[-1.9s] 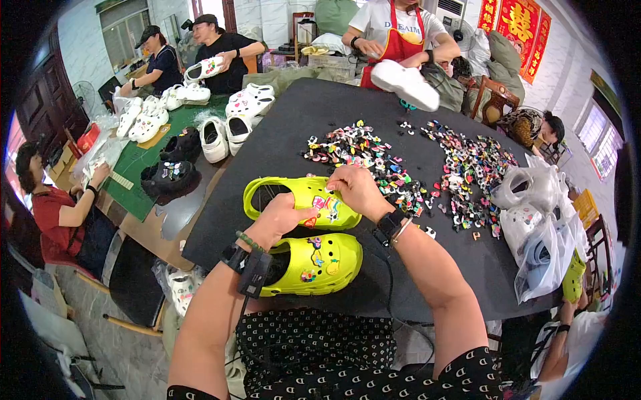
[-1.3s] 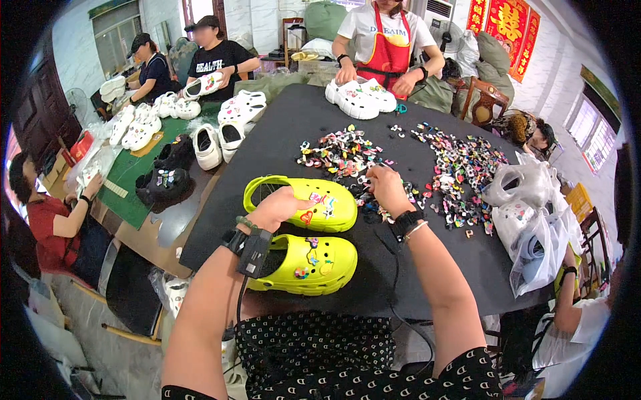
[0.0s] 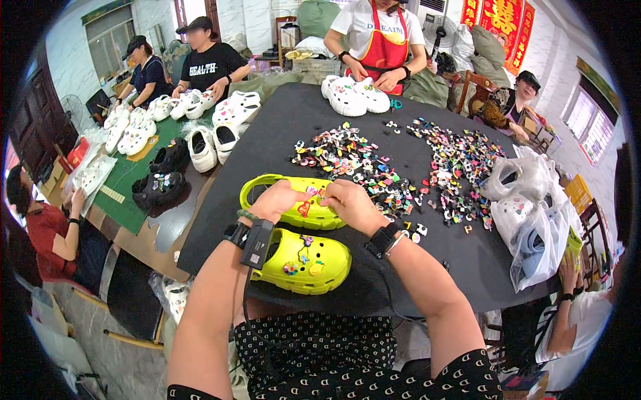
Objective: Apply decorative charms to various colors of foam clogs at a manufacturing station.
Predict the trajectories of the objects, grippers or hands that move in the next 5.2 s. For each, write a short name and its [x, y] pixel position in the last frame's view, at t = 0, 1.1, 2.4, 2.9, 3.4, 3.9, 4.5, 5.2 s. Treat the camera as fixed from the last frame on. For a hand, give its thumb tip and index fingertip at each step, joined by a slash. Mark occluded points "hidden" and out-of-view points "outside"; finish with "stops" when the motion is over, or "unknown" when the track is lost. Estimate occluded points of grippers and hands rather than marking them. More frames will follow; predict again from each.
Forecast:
pair of lime green clogs: [298, 232] [301, 232] [267, 221] [189, 138] stops
pair of white clogs: hidden hidden hidden hidden hidden [175, 301] [198, 298] hidden
clear plastic bag: hidden hidden hidden hidden hidden [173, 296] [190, 293] hidden
left hand: [312, 196]/[315, 194] [313, 198]/[305, 198] [244, 230]/[240, 224] [178, 142]/[172, 146] [196, 165]/[184, 148] [140, 260]/[139, 254] [182, 303]/[176, 313] [217, 267]/[209, 262]
right hand: [324, 203]/[328, 199] [388, 204]/[396, 201] [399, 268]/[398, 258] [401, 267]/[401, 258] [404, 269]/[402, 261] [407, 261]/[405, 252] [416, 259]/[415, 251] [400, 267]/[398, 259]

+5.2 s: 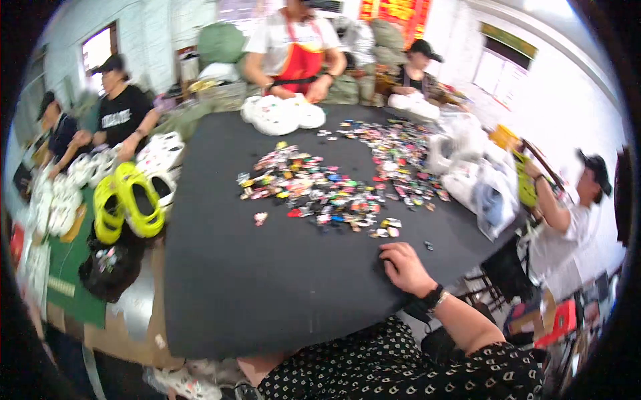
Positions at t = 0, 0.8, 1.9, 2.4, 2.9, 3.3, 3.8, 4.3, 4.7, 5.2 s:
pair of white clogs: hidden hidden [291, 306] [278, 296] [275, 296] [280, 298] [329, 290] [331, 264] [325, 272] [325, 276]
clear plastic bag: hidden hidden [297, 279] [295, 287] [283, 288] [271, 285] [226, 304] [188, 315] [204, 307] [217, 303]
left hand: [197, 333]/[186, 331] outside [248, 216]/[243, 223] [204, 275]/[186, 257] [215, 299]/[201, 292] [207, 296]/[209, 295] [151, 313]/[154, 311] [136, 348]/[134, 344] [227, 344]/[196, 337] [271, 342]/[240, 330]
right hand: [389, 264]/[386, 257] [383, 267]/[381, 259] [379, 270]/[377, 260] [381, 270]/[379, 262] [322, 295]/[305, 270] [304, 294]/[296, 281] [377, 290]/[375, 278] [366, 277]/[371, 262] [352, 292]/[362, 277] [355, 301]/[361, 282]

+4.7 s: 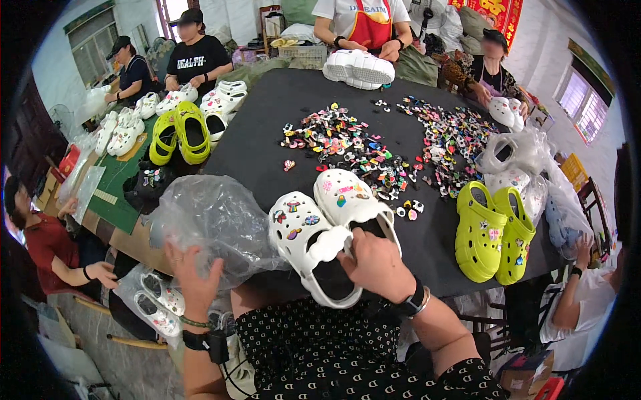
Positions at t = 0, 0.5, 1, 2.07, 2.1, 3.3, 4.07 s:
pair of white clogs: [334, 232] [331, 236] [336, 235] [335, 233] [336, 234] [309, 233] [286, 231]
clear plastic bag: [215, 228] [229, 229] [237, 228] [122, 147] [122, 147] [122, 147] hidden
left hand: [219, 264]/[196, 248] [258, 277]/[236, 256] [225, 266]/[218, 256] [176, 188]/[171, 179] [190, 197]/[185, 188] [314, 287]/[289, 244] [249, 218]/[245, 222]
right hand: [343, 256]/[359, 246] [342, 266]/[356, 250] [355, 261]/[364, 242] [351, 260]/[362, 245] [351, 260]/[361, 244] [352, 273]/[363, 247] [295, 325]/[289, 274]

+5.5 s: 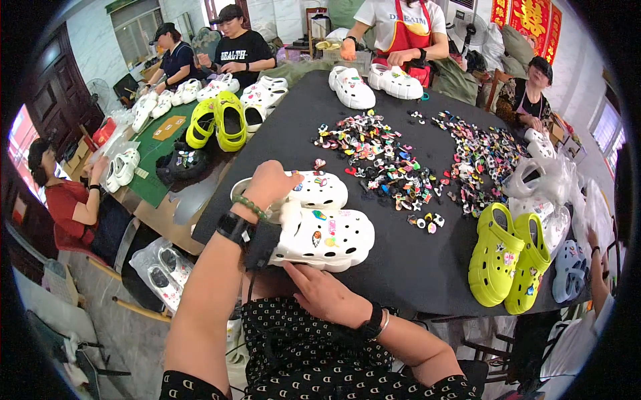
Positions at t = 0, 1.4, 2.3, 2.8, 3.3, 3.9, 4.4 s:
pair of white clogs: [306, 220] [291, 208] [288, 206] [285, 204] [295, 211] stops
left hand: [299, 180]/[280, 183] [300, 197]/[288, 193] [299, 197]/[287, 194] [300, 197]/[288, 195] [295, 187]/[282, 189] [301, 209]/[283, 210] [307, 217]/[288, 208]
right hand: [298, 294]/[289, 264] [331, 192]/[339, 176] [333, 180]/[337, 175] [347, 165]/[351, 170] [395, 177]/[405, 178] [352, 234]/[363, 215] [346, 230]/[348, 211]

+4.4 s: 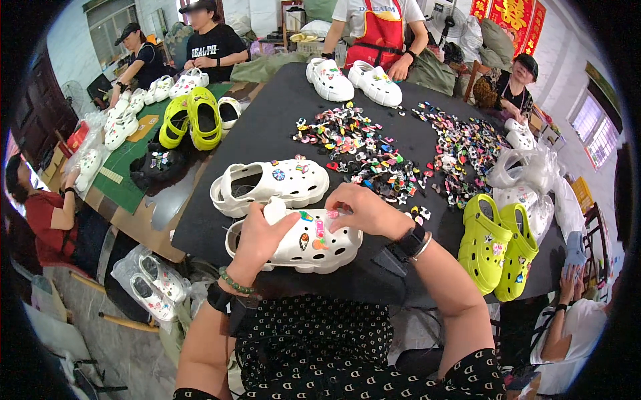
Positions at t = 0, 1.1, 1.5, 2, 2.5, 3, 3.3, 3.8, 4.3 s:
pair of white clogs: [286, 214] [284, 217] [273, 215] [262, 217] [263, 222] [173, 129] [158, 115] stops
small pink charm: [333, 214] [343, 196] [376, 200] hidden hidden hidden hidden hidden hidden
left hand: [292, 217]/[271, 208] [295, 219]/[289, 217] [286, 210]/[284, 220] [259, 231]/[251, 199] [255, 223]/[245, 217] [160, 148]/[152, 153] [148, 133]/[137, 127] [214, 207]/[209, 186] [245, 223]/[236, 208]
right hand: [333, 229]/[334, 209] [345, 190]/[345, 195] [377, 221]/[378, 203] [372, 256]/[372, 243] [373, 258]/[372, 244] [377, 256]/[376, 242] [375, 257]/[373, 244] [360, 255]/[360, 242] [491, 235]/[510, 219]

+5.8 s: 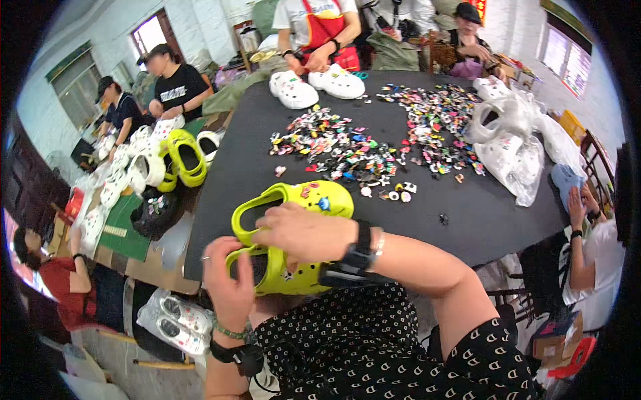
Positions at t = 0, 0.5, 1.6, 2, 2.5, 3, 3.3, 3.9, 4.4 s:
small round charm: hidden [387, 196] [390, 196] [395, 194] [311, 247] stops
left hand: [240, 256]/[237, 248] [285, 256]/[288, 254] [291, 245]/[294, 229] [298, 245]/[302, 229] [297, 247]/[301, 230] [299, 248]/[304, 236] [297, 248]/[300, 236] [297, 254]/[299, 234] [286, 237]/[269, 243]
right hand: [292, 263]/[264, 238] [342, 270]/[341, 234] [390, 206]/[393, 192] [395, 198]/[398, 192] [324, 250]/[323, 244] [314, 251]/[316, 244] [315, 247]/[308, 214] [313, 253]/[297, 213] [314, 265]/[303, 216]

